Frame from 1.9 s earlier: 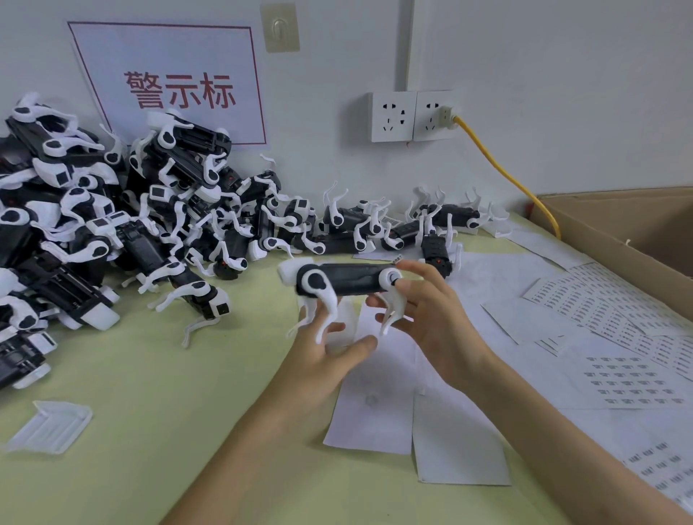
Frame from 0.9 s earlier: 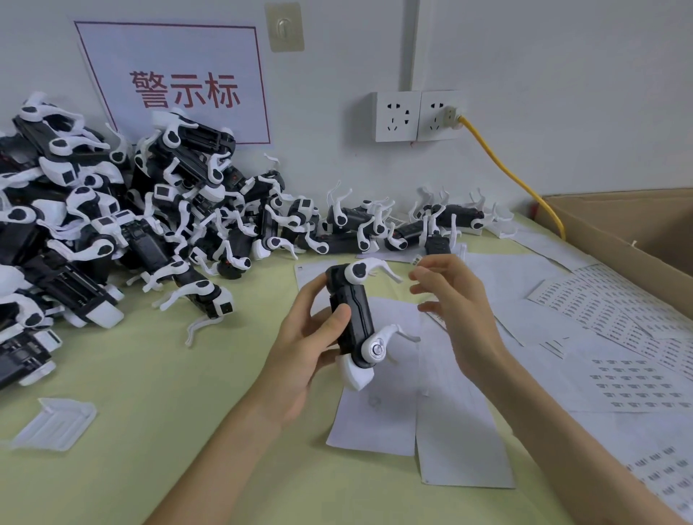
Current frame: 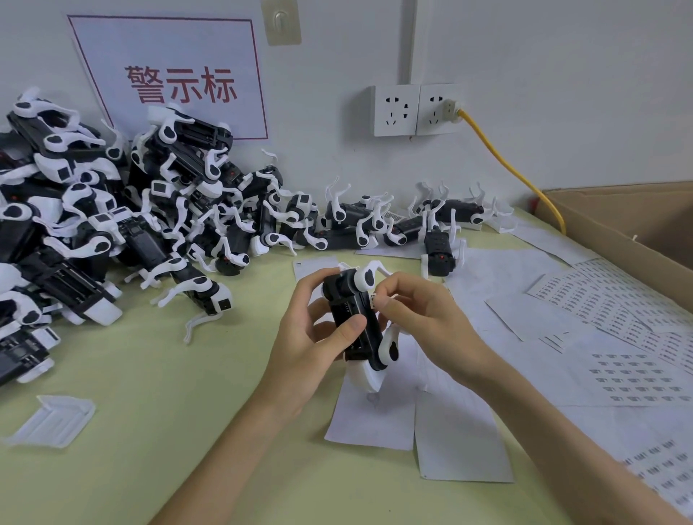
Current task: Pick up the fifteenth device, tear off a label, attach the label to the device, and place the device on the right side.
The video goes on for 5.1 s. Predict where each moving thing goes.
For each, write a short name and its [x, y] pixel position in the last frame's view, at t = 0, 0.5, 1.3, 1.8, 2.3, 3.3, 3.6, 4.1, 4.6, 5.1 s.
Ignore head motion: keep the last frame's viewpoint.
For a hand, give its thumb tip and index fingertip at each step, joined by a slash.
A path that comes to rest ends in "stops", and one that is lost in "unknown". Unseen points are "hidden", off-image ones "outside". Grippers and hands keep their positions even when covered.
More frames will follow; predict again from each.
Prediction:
black and white robot dog toy: [356, 318] [356, 320] [356, 318] [355, 319] [356, 319] [355, 321] [354, 319] [329, 318] [327, 324] [321, 323]
left hand: [362, 320]/[344, 278] [363, 321]/[346, 276] [365, 323]/[344, 275] [365, 323]/[342, 273] [364, 323]/[343, 272] [366, 326]/[345, 274] [355, 316]/[345, 273] [331, 289]/[329, 271] [343, 312]/[324, 271] [318, 298]/[317, 278]
right hand: [373, 298]/[376, 311] [370, 298]/[374, 312] [371, 300]/[376, 311] [371, 301]/[376, 311] [371, 302]/[378, 312] [372, 304]/[383, 318] [372, 300]/[376, 322] [352, 325]/[357, 330] [350, 332]/[353, 334] [355, 324]/[357, 336]

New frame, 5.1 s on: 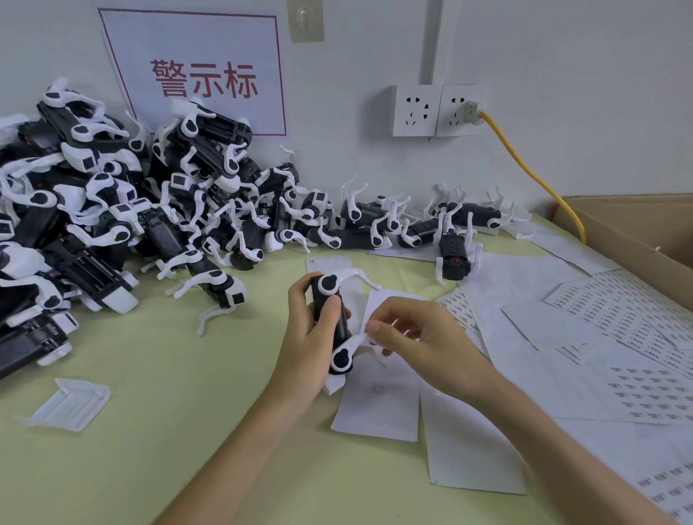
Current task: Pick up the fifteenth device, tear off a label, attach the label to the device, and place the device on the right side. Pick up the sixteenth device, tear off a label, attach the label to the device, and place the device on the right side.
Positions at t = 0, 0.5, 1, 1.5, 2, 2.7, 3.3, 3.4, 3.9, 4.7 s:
black and white robot dog toy: [335, 322] [340, 321] [339, 321] [363, 359] [371, 308] [407, 273] hidden hidden hidden hidden
black and white robot dog toy: [214, 283] [214, 283] [214, 283] [214, 283] [214, 283] [214, 283] [214, 283] [214, 283] [217, 286] [344, 309]
left hand: [332, 296]/[332, 276] [339, 304]/[331, 266] [335, 286]/[357, 276] [386, 322]/[391, 320] [356, 297]/[351, 291] [315, 284]/[336, 281] [312, 301]/[322, 294] [307, 306]/[311, 286] [254, 307]/[229, 267] [303, 293]/[312, 288]
right hand: [369, 324]/[370, 336] [405, 301]/[401, 317] [409, 293]/[401, 309] [386, 307]/[358, 311] [415, 282]/[395, 290] [441, 262]/[411, 274] [445, 280]/[431, 278] [419, 297]/[407, 301] [409, 308]/[394, 312] [379, 319]/[381, 272]

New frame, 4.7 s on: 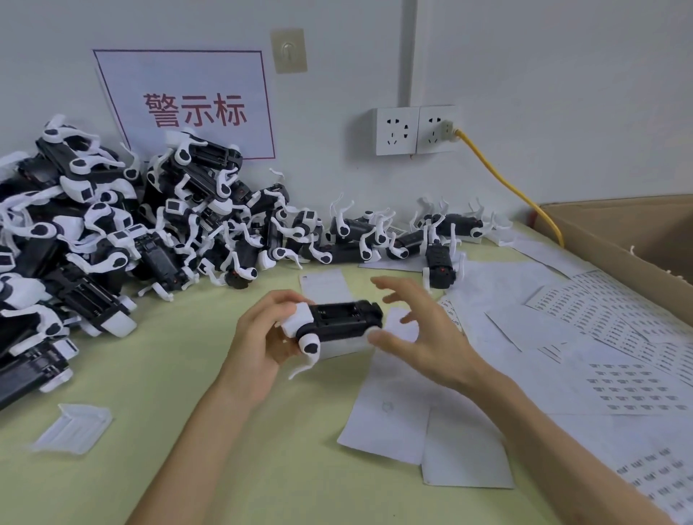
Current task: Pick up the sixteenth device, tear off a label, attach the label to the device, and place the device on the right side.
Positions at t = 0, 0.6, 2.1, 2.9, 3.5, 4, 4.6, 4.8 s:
black and white robot dog toy: [335, 322] [380, 294] [379, 339] [346, 315] [300, 304] [304, 302] [310, 321] [313, 321]
white label sheet: [395, 384] [395, 384] [395, 384] [395, 384] [393, 389] [380, 335] [373, 316] [366, 319]
left hand: [296, 309]/[305, 304] [284, 296]/[319, 313] [371, 358]/[355, 317] [334, 314]/[345, 292] [286, 287]/[318, 294] [288, 286]/[313, 314] [318, 305]/[318, 321] [333, 321]/[318, 348]
right hand: [369, 330]/[369, 285] [385, 306]/[396, 295] [378, 308]/[386, 328] [373, 325]/[369, 324] [389, 345]/[402, 312] [439, 293]/[431, 281] [376, 331]/[374, 329] [374, 343]/[372, 336]

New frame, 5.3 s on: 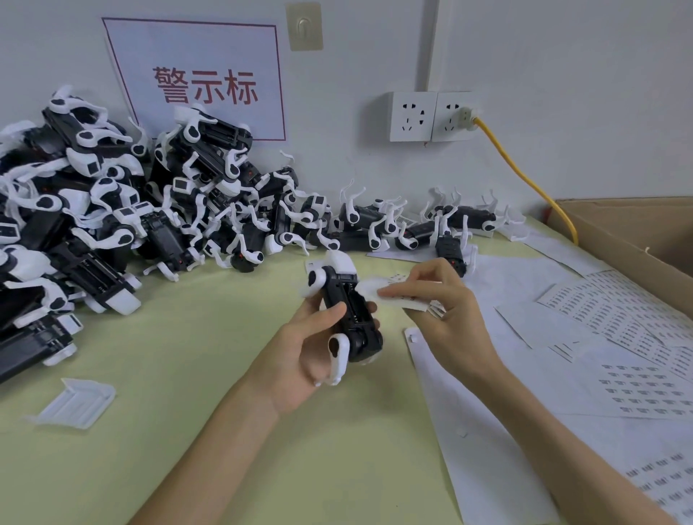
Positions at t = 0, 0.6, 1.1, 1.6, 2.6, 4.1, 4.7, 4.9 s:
black and white robot dog toy: [346, 313] [327, 323] [319, 320] [333, 324] [336, 331] [270, 309] [334, 329] [336, 329]
white label sheet: [394, 296] [387, 312] [370, 316] [382, 318] [385, 329] [375, 323] stops
left hand: [347, 307]/[354, 281] [338, 297]/[349, 298] [333, 307]/[340, 295] [360, 315]/[358, 298] [362, 327]/[364, 307] [293, 295]/[281, 290] [357, 321]/[362, 309] [360, 322]/[372, 306]
right hand: [408, 308]/[380, 292] [371, 323]/[343, 295] [369, 316]/[357, 290] [364, 328]/[368, 319] [377, 329]/[367, 331] [402, 314]/[380, 280] [380, 321]/[369, 287] [393, 324]/[372, 288]

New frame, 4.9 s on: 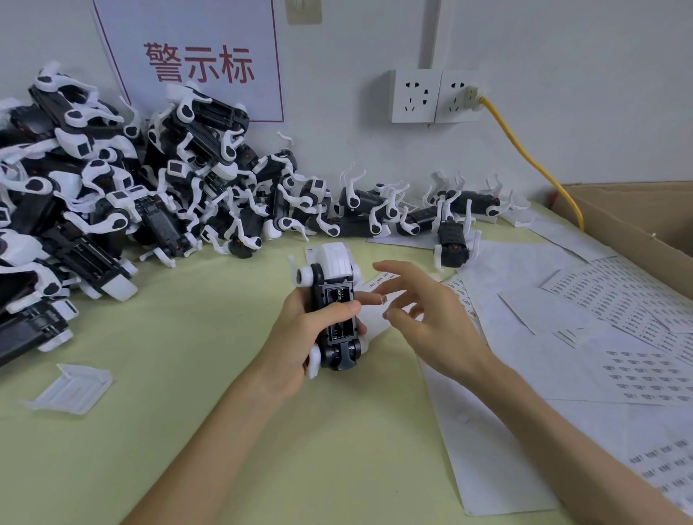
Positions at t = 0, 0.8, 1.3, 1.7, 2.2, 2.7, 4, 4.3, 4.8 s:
black and white robot dog toy: [336, 314] [331, 309] [333, 280] [391, 230] [385, 325] [355, 294] [365, 313] stops
left hand: [360, 307]/[372, 291] [357, 304]/[361, 289] [318, 263]/[350, 264] [343, 291]/[352, 246] [372, 303]/[381, 296] [363, 290]/[345, 256] [381, 322]/[353, 273] stops
right hand: [394, 309]/[372, 273] [404, 274]/[404, 279] [343, 341]/[373, 254] [441, 252]/[433, 228] [400, 269]/[397, 252] [424, 267]/[417, 276] [383, 292]/[385, 303] stops

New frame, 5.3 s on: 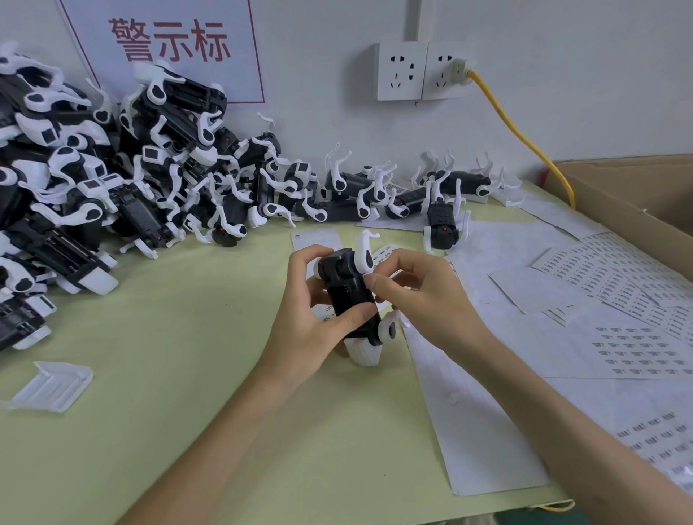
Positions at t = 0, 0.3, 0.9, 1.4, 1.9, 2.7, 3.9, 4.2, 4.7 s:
black and white robot dog toy: [351, 298] [351, 298] [358, 302] [356, 309] [351, 311] [331, 307] stops
left hand: [371, 307]/[338, 256] [365, 307]/[339, 256] [358, 295]/[351, 257] [360, 302]/[363, 262] [362, 288]/[372, 271] [334, 282]/[356, 302] [330, 301]/[352, 271] [327, 284]/[344, 276] [326, 301]/[348, 282]
right hand: [367, 276]/[375, 290] [361, 276]/[390, 296] [358, 276]/[375, 284] [363, 280]/[375, 295] [366, 278]/[378, 292] [366, 289]/[374, 297] [366, 286]/[379, 298] [364, 284]/[381, 296] [420, 240]/[427, 252]

